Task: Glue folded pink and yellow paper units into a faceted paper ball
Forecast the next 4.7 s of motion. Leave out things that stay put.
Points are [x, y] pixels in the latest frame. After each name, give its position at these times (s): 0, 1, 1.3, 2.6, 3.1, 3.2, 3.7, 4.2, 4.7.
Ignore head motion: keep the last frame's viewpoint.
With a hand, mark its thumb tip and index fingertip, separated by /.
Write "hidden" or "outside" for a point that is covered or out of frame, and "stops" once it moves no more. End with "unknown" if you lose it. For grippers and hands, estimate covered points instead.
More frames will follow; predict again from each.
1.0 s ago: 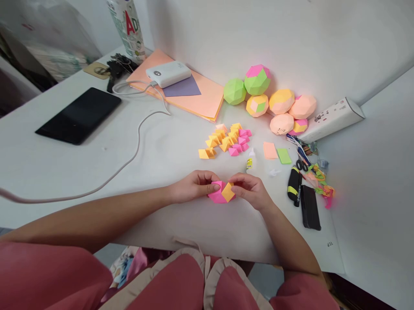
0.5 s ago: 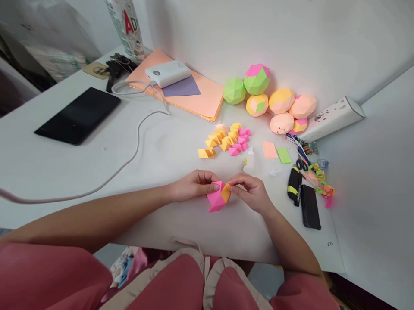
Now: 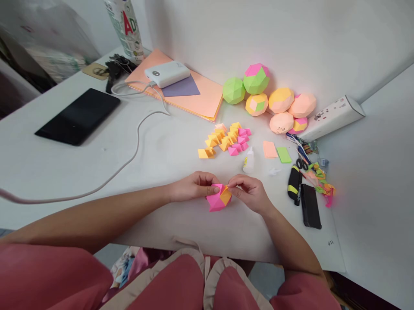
folded yellow paper unit: [225, 196] [225, 199] [224, 205] [218, 194] [213, 197] stops
small glue bottle with yellow label: [248, 160] [248, 160] [248, 160] [277, 165] [252, 190] [250, 190] [251, 188] [246, 178] [246, 179]
left hand: [221, 190]/[218, 195] [222, 194]/[217, 199] [224, 200]/[218, 201] [218, 189]/[216, 189] [216, 192]/[215, 193] stops
right hand: [231, 189]/[229, 189] [225, 192]/[226, 187] [225, 194]/[227, 192] [276, 173]/[282, 157] [263, 194]/[257, 181] [260, 195]/[254, 181] [264, 186]/[254, 178] [261, 167]/[249, 166] [259, 165]/[246, 166]

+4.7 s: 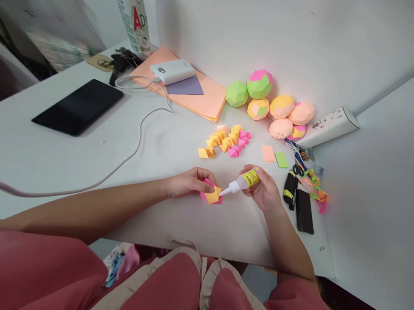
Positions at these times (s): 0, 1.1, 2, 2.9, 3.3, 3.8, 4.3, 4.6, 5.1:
partly built pink and yellow paper ball: [211, 193] [212, 192] [212, 195] [212, 196] [213, 198] [213, 198] [214, 198] [215, 199] [212, 204]
folded yellow paper unit: [213, 195] [212, 192] [213, 195] [214, 198] [213, 200] [212, 201] [212, 201] [214, 203] [210, 208]
small glue bottle with yellow label: [245, 181] [253, 167] stops
folded pink paper unit: [233, 152] [233, 152] [233, 175] [227, 192] [225, 196] [224, 198] [224, 198] [223, 200] [221, 203]
left hand: [216, 192]/[214, 191] [213, 187]/[213, 185] [214, 190]/[213, 188] [216, 193]/[213, 193] [217, 194]/[214, 194] [216, 196]/[213, 195] [216, 195]/[213, 195] [217, 197]/[214, 197] [219, 200]/[215, 201]
right hand: [258, 168]/[246, 168] [250, 171]/[254, 173] [235, 174]/[234, 175] [229, 190]/[229, 193] [227, 193]/[227, 195] [225, 194]/[226, 197] [225, 195]/[226, 198] [223, 196]/[224, 201] [221, 200]/[223, 206]

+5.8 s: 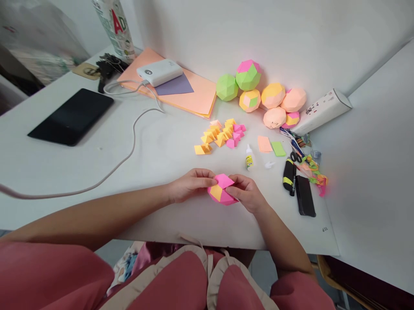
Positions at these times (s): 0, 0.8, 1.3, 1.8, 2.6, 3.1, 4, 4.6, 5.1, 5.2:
partly built pink and yellow paper ball: [222, 189] [218, 200] [215, 198] [212, 198] stops
folded yellow paper unit: [217, 192] [215, 203] [214, 197] [212, 193] stops
small glue bottle with yellow label: [249, 158] [249, 158] [250, 160] [270, 167] [250, 184] [250, 185] [247, 189] [248, 188] [256, 183] [266, 170]
folded pink paper unit: [224, 181] [217, 187] [217, 181] stops
left hand: [218, 182]/[216, 185] [219, 195]/[218, 193] [220, 187]/[217, 189] [219, 183]/[218, 184] stops
right hand: [227, 188]/[226, 185] [223, 190]/[223, 187] [245, 165]/[252, 155] [275, 171]/[274, 161] [254, 195]/[256, 178] [251, 201]/[254, 180] [250, 203]/[252, 181] [251, 200]/[253, 180] [264, 190]/[263, 174] [266, 177]/[270, 168]

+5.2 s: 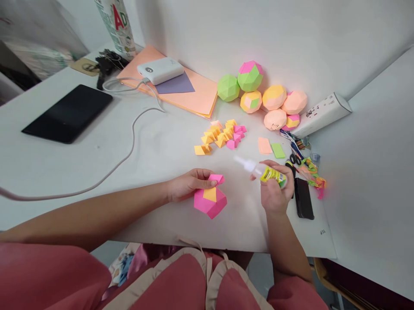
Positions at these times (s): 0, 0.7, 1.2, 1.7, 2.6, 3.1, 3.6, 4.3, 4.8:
folded yellow paper unit: [210, 195] [212, 200] [212, 201] [211, 203] [210, 204] [211, 204] [211, 206] [207, 210] [207, 204]
small glue bottle with yellow label: [267, 173] [250, 167] stops
folded pink paper unit: [217, 180] [218, 184] [218, 186] [218, 189] [218, 192] [218, 195] [218, 197] [216, 204] [216, 199]
left hand: [218, 184]/[217, 185] [219, 189]/[218, 190] [220, 191]/[219, 192] [220, 191]/[219, 194] [219, 194]/[218, 198] [219, 196]/[216, 200] [218, 197]/[214, 201] [218, 200]/[215, 202] [219, 194]/[216, 194]
right hand: [266, 179]/[271, 171] [242, 173]/[243, 176] [225, 191]/[225, 191] [226, 196]/[228, 193] [225, 199]/[229, 193] [224, 200]/[227, 194] [223, 199]/[226, 193] [220, 199]/[223, 195] [247, 169]/[253, 160]

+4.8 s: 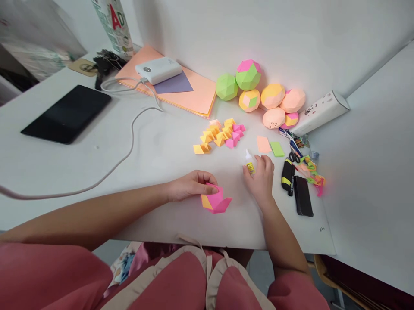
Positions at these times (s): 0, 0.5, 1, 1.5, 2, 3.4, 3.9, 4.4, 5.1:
small glue bottle with yellow label: [250, 164] [258, 169] [250, 181] [251, 182] [251, 184] hidden [252, 163] stops
folded pink paper unit: [230, 143] [230, 143] [230, 143] [230, 143] [230, 143] [231, 143] [232, 164] [228, 180] [227, 186]
right hand: [246, 167]/[252, 158] [257, 173]/[260, 162] [253, 185]/[252, 173] [254, 186]/[252, 174] [253, 189]/[252, 175] [232, 149]/[233, 148] [235, 163]/[234, 160] [233, 182]/[230, 172] [229, 181]/[230, 179]

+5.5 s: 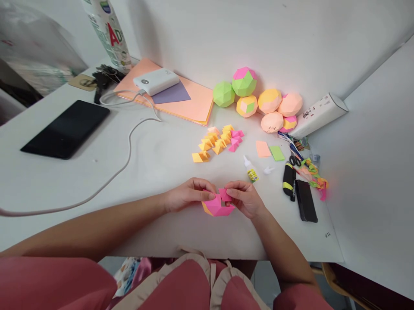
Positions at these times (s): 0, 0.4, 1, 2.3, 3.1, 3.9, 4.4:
partly built pink and yellow paper ball: [217, 206] [217, 206] [217, 206] [217, 206] [216, 207] [217, 206] [220, 194]
folded yellow paper unit: [206, 208] [206, 208] [206, 208] [205, 209] [205, 209] [208, 212] [216, 206]
folded pink paper unit: [226, 195] [225, 195] [225, 196] [225, 202] [223, 202] [225, 200] [224, 186]
left hand: [215, 197]/[214, 199] [215, 197]/[214, 200] [215, 198]/[214, 200] [216, 198]/[209, 203] [218, 198]/[215, 200] [220, 196]/[217, 200] [218, 187]/[215, 193]
right hand: [228, 191]/[228, 189] [229, 191]/[228, 189] [228, 191]/[228, 188] [226, 196]/[226, 194] [226, 196]/[226, 194] [221, 202]/[222, 193] [229, 195]/[227, 183]

